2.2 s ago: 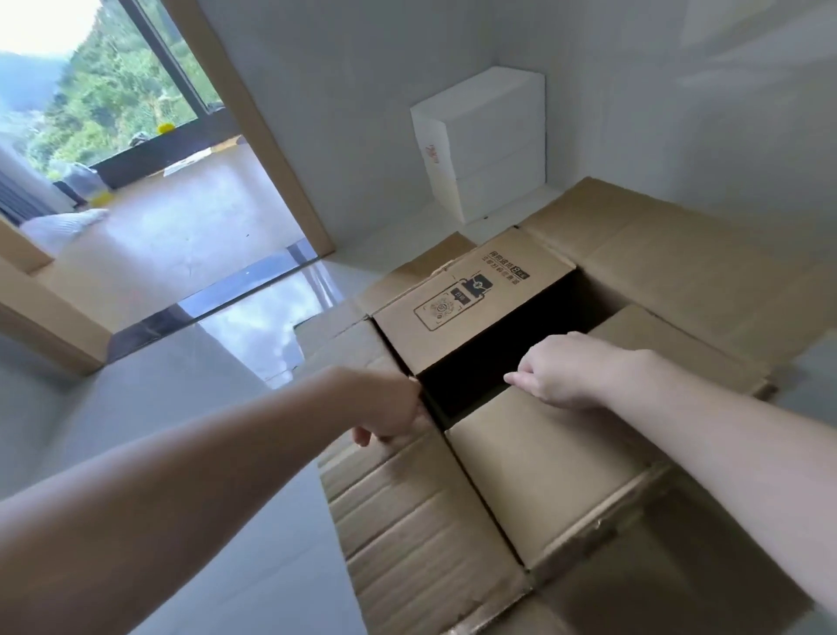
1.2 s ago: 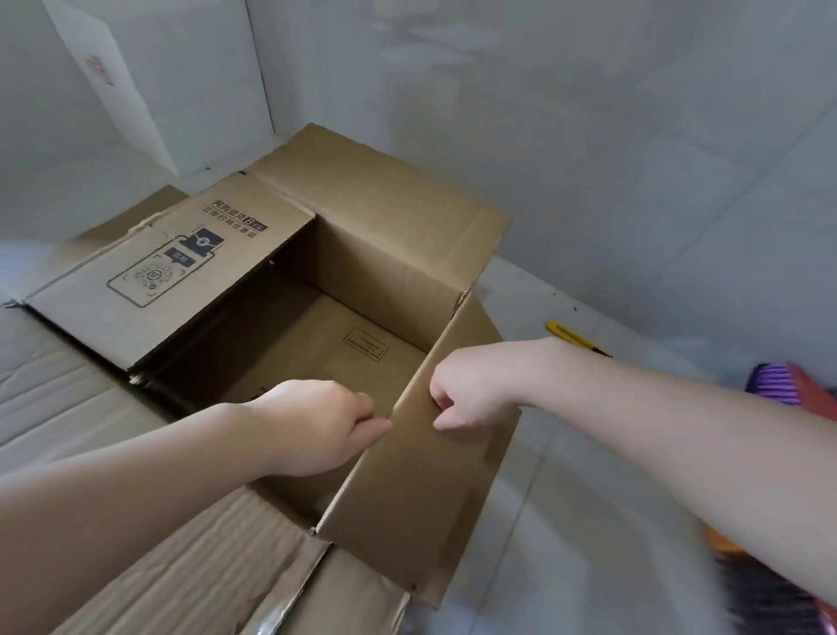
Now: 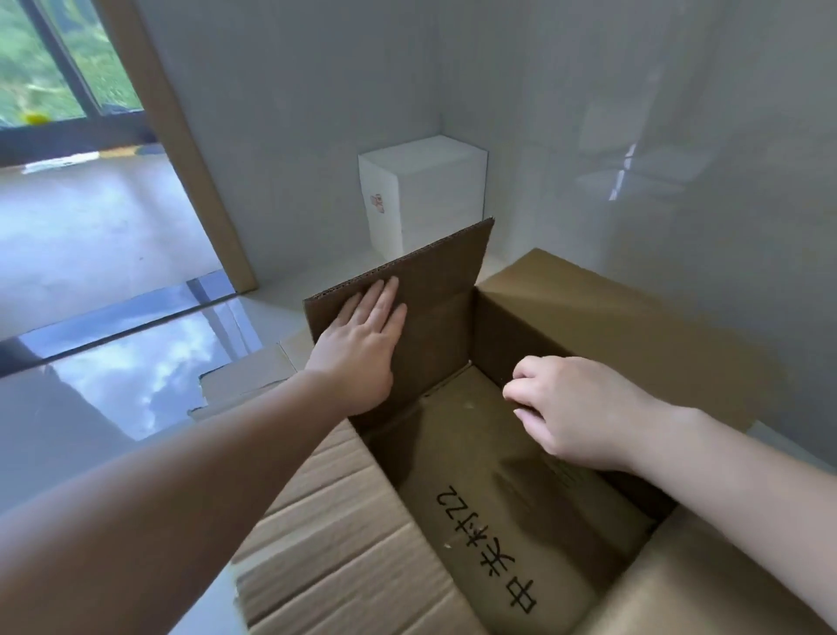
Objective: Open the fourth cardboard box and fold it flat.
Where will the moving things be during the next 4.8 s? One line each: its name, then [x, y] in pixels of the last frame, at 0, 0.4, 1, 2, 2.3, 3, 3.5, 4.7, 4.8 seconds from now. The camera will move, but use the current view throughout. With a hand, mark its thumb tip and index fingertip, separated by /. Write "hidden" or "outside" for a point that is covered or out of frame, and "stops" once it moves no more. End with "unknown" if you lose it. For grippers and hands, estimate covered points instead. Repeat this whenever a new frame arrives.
brown SF Express cardboard box: [477, 432] [460, 419] [492, 457] [526, 459] [529, 433] [523, 409] [505, 418] [523, 359] [567, 297]
left hand: [385, 357]/[404, 293] [356, 368]/[352, 316] outside [464, 434]/[473, 433] [480, 392]/[479, 390] [501, 399]/[485, 388] [486, 490]/[473, 365] [476, 247]/[475, 238] [515, 177]/[513, 167]
right hand: [507, 403]/[501, 397] [484, 373]/[482, 369] [657, 414]/[687, 363] [703, 468]/[694, 453] [705, 430]/[752, 412] [791, 369]/[749, 347] [661, 380]/[685, 354] [755, 339]/[733, 331] outside/[831, 277]

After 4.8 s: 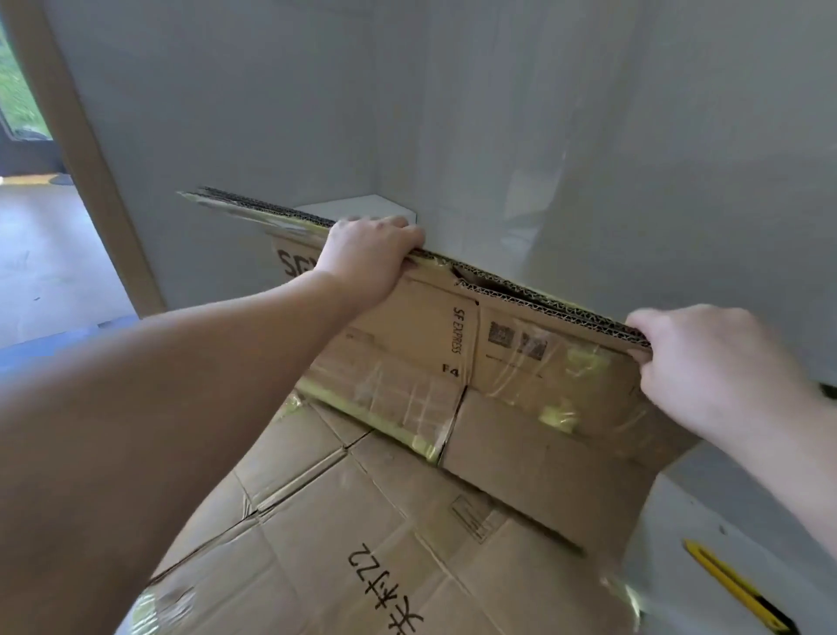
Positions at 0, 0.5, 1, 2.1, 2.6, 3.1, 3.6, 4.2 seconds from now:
brown SF Express cardboard box: [458, 360] [405, 391] [351, 518] [345, 543] [330, 557] [321, 556] [304, 555] [336, 524]
left hand: [416, 254]/[415, 244] [331, 356]/[338, 353] [166, 494]/[191, 487] [205, 561]/[187, 597] [174, 568]/[164, 593] [167, 610]/outside [153, 608]/outside [200, 567]/[174, 595]
right hand: [667, 363]/[645, 351] [500, 477]/[518, 485] outside [450, 566]/[487, 519] [414, 604]/[443, 541] [459, 586]/[523, 537] [454, 601]/[500, 538] [466, 600]/[512, 554]

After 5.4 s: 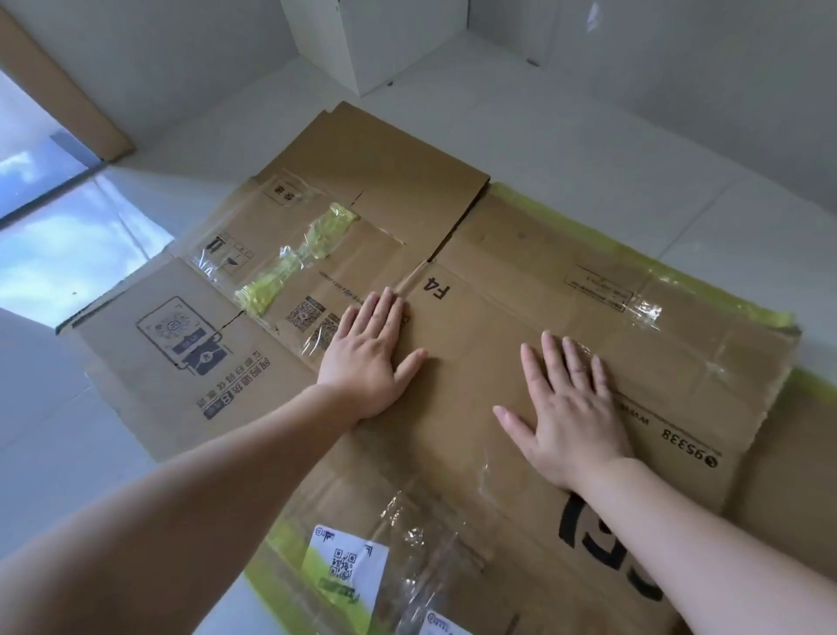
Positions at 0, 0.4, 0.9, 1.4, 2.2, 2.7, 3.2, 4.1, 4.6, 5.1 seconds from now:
brown SF Express cardboard box: [418, 373] [436, 365] [422, 380] [429, 403] [418, 440] [421, 434] [422, 442] [440, 442] [454, 443] [464, 403]
stack of flattened cardboard boxes with yellow tape: [791, 471] [791, 471] [791, 471] [791, 471] outside outside outside [802, 618] [833, 583] outside
left hand: [423, 347]/[398, 293] [457, 284]/[443, 239] [449, 296]/[434, 249] [317, 497]/[245, 501] [281, 523]/[281, 551] [312, 523]/[292, 534] [305, 518]/[299, 532] [342, 528]/[341, 535] [368, 507]/[366, 519] [262, 455]/[216, 452]
right hand: [501, 405]/[532, 341] [526, 317]/[561, 272] [454, 457]/[493, 392] [530, 624]/[655, 559] outside/[558, 586] outside/[426, 628] outside/[426, 629] outside/[466, 629] outside/[495, 576] outside/[581, 564]

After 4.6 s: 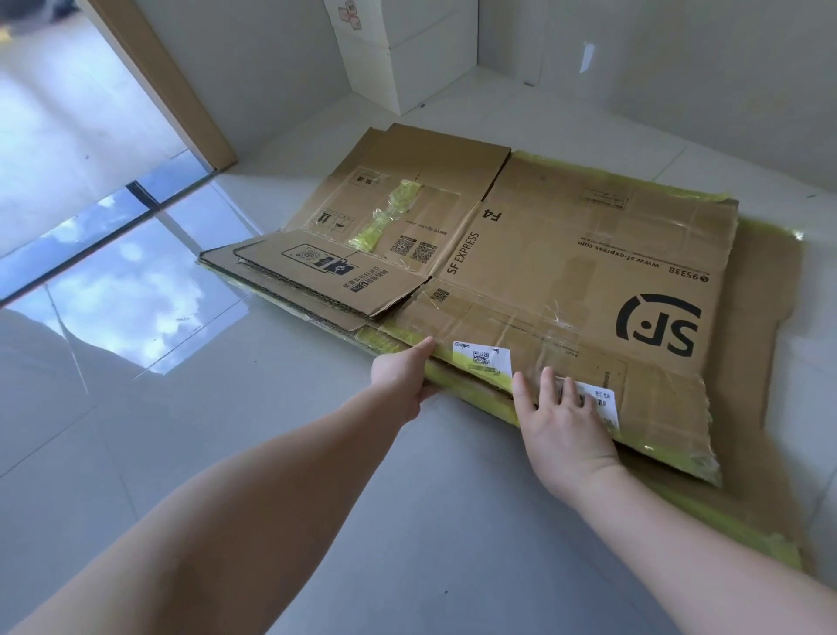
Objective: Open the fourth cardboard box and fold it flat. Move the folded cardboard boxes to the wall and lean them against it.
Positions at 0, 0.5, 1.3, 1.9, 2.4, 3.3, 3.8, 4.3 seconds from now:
brown SF Express cardboard box: [490, 288] [499, 220] [514, 208] hidden hidden hidden hidden hidden
stack of flattened cardboard boxes with yellow tape: [745, 367] [757, 285] [529, 299] outside hidden hidden hidden hidden
left hand: [437, 337]/[434, 356] [378, 287]/[358, 274] [385, 235]/[439, 224] unknown
right hand: [547, 427]/[522, 369] [615, 333]/[568, 307] [637, 313]/[604, 309] unknown

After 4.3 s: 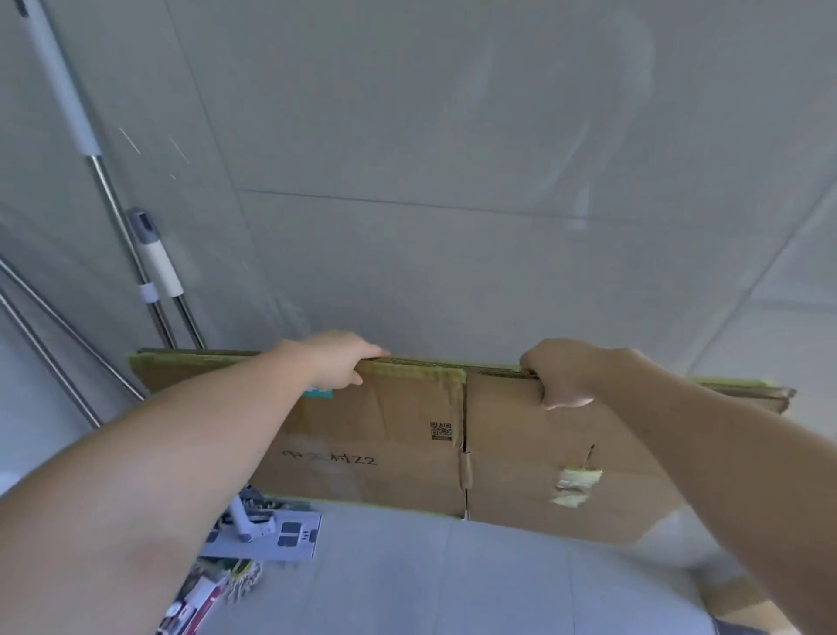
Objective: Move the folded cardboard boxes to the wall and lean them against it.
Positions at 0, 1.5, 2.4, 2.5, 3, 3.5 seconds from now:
stack of flattened cardboard boxes with yellow tape: [458, 439] [458, 476] [462, 483] [461, 483] [463, 491] [458, 493]
left hand: [361, 377]/[389, 351] [418, 448]/[426, 436] [421, 447]/[431, 434] [418, 454]/[427, 438] [427, 463]/[433, 444] [424, 458]/[430, 445]
right hand: [549, 395]/[540, 386] [517, 467]/[514, 464] [519, 469]/[521, 462] [519, 472]/[522, 463] [527, 481]/[522, 479] [519, 475]/[520, 468]

